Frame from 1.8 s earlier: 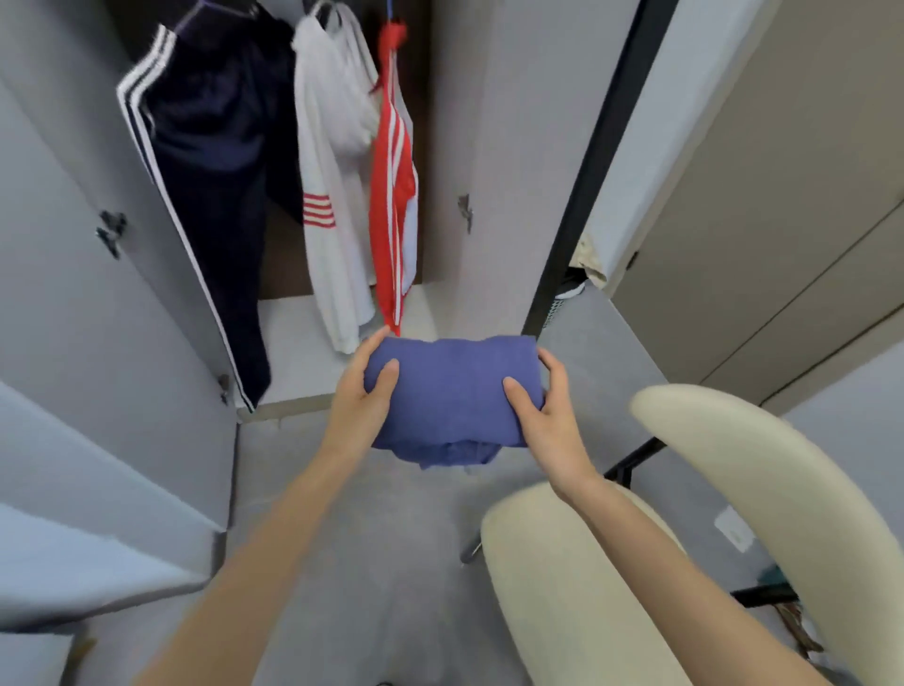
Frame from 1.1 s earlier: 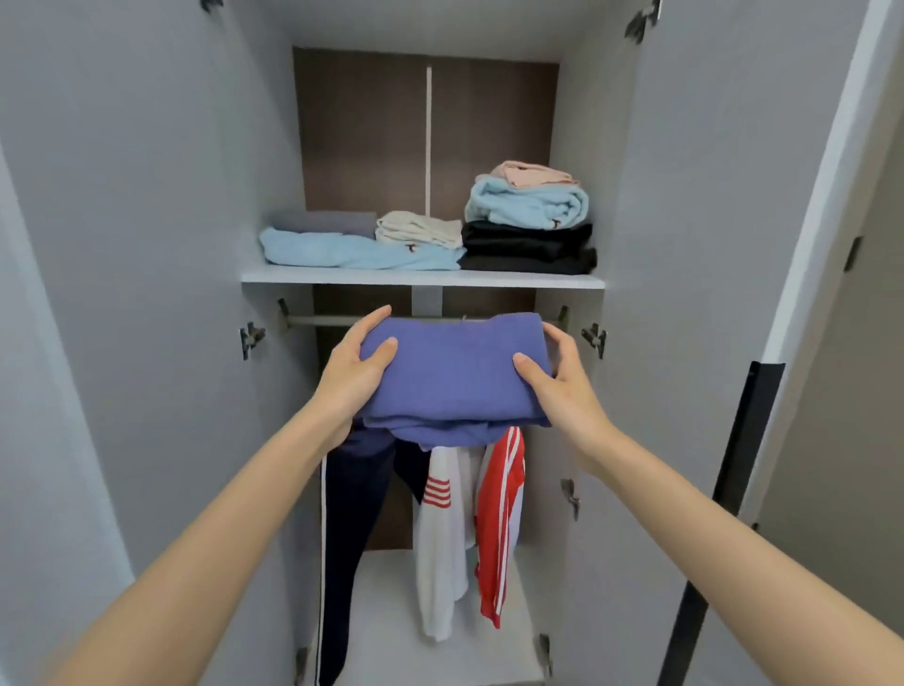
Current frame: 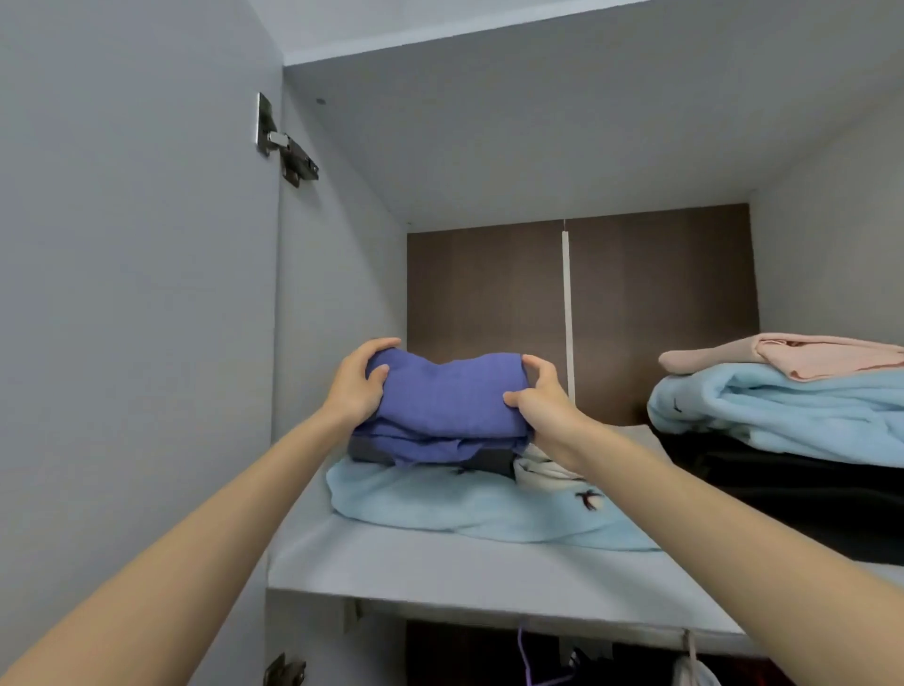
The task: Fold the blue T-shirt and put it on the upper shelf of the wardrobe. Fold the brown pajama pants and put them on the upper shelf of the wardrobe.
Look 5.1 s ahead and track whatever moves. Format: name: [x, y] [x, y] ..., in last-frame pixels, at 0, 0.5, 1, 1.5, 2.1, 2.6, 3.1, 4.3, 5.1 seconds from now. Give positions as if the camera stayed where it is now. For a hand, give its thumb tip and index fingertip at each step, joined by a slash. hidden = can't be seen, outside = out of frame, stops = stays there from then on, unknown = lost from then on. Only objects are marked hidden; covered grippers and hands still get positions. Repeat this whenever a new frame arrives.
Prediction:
blue T-shirt: [445, 405] [439, 418] [440, 433] stops
left hand: [380, 369]/[395, 345] [390, 409]/[408, 404] [427, 406]/[433, 412] [433, 376]/[436, 355] [574, 528]/[558, 477] outside unknown
right hand: [512, 398]/[517, 358] [479, 406]/[478, 389] [455, 413]/[458, 410] [489, 385]/[487, 358] [684, 536]/[660, 484] unknown

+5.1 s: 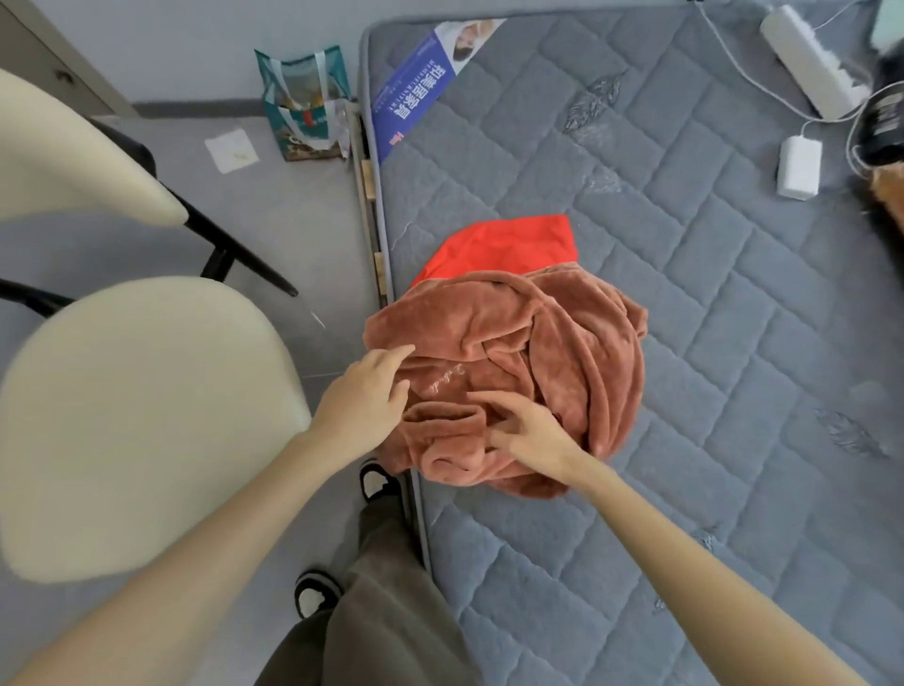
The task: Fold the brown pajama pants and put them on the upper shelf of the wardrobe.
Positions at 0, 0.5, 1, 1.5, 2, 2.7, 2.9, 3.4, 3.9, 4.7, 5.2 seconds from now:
brown fleece pajama pants: [511, 379] [505, 384] [404, 449] hidden hidden hidden hidden hidden hidden hidden hidden
left hand: [408, 374]/[412, 336] [431, 358]/[437, 319] [269, 324]/[263, 221] outside unknown
right hand: [489, 437]/[467, 399] [545, 373]/[556, 372] [462, 375]/[400, 338] unknown

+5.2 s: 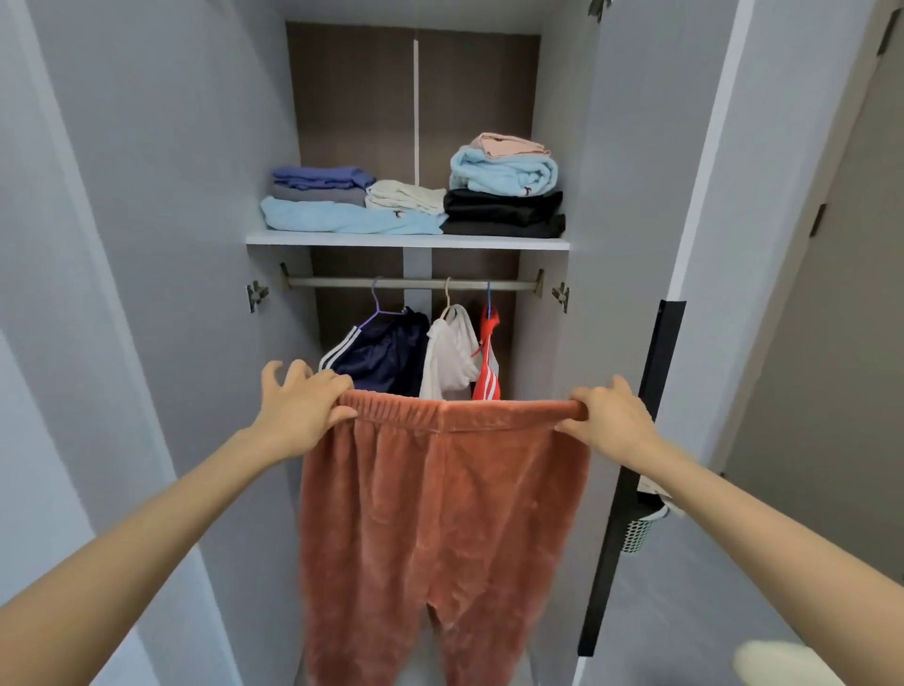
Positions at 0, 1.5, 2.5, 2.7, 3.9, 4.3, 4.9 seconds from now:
brown fleece pajama pants: [438, 523] [490, 540] [463, 552] [469, 553] [458, 565] [554, 564] outside
left hand: [359, 404]/[343, 399] [464, 421]/[475, 412] [425, 440]/[433, 426] [437, 455]/[450, 430] [425, 436]/[409, 411] [563, 415]/[549, 369] outside
right hand: [553, 417]/[575, 422] [544, 456]/[520, 458] [543, 460]/[520, 457] [497, 522]/[482, 483] [522, 451]/[510, 440] [640, 424]/[630, 409] outside

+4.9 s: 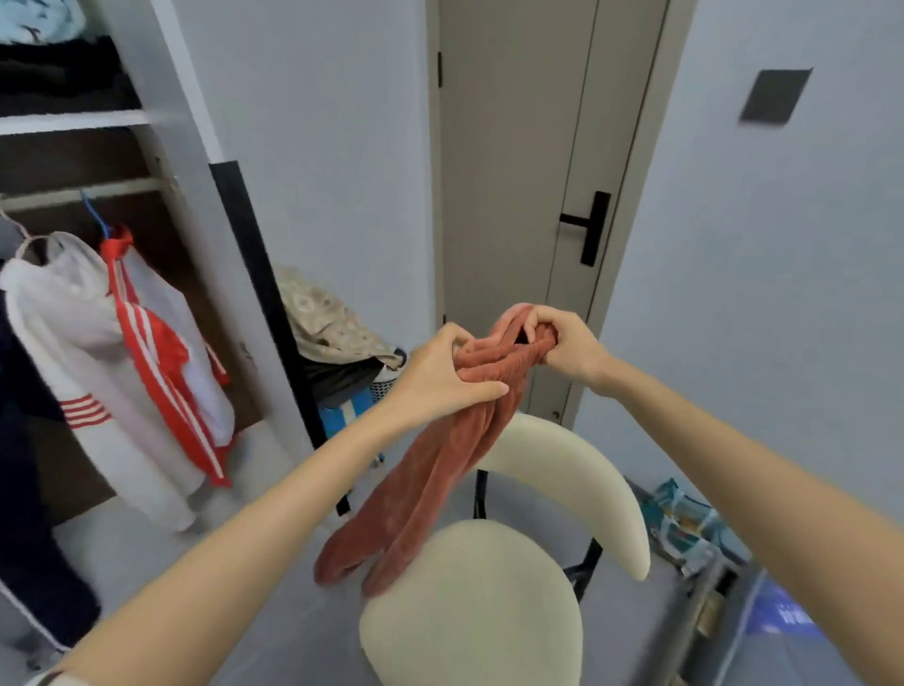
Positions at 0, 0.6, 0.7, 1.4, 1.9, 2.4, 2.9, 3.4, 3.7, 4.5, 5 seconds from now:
brown fleece pajama pants: [438, 460] [615, 571] [621, 601] [526, 602] [507, 606] [509, 620] [540, 633] [551, 633] [500, 581] [496, 587] [488, 601]
left hand: [507, 388]/[479, 355] [836, 643]/[781, 593] [860, 683]/[799, 630] [602, 684]/[582, 657] [515, 648]/[508, 611] [532, 668]/[549, 636] [545, 666]/[554, 641] [527, 657]/[538, 655] [440, 576]/[450, 573] [486, 555]/[461, 528] [459, 583]/[438, 601]
right hand: [534, 358]/[535, 348] [864, 587]/[840, 567] [889, 622]/[860, 601] [645, 646]/[629, 642] [590, 662]/[602, 641] [607, 674]/outside [619, 676]/[620, 683] [582, 607]/[599, 621] [483, 534]/[488, 544] [513, 603]/[547, 588] [522, 580]/[556, 570]

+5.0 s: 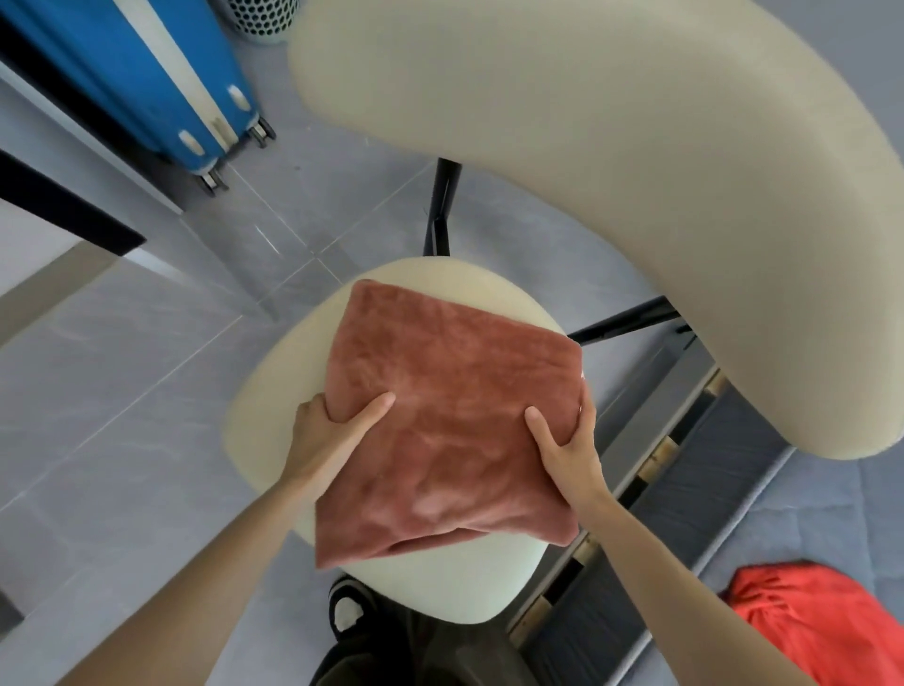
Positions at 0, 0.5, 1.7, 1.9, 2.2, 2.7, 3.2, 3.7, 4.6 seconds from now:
brown fleece pajama pants: [449, 421] [431, 440] hidden hidden hidden hidden hidden hidden hidden
left hand: [394, 395]/[357, 406] [359, 431]/[321, 399] unknown
right hand: [522, 401]/[580, 368] [502, 418]/[553, 364] unknown

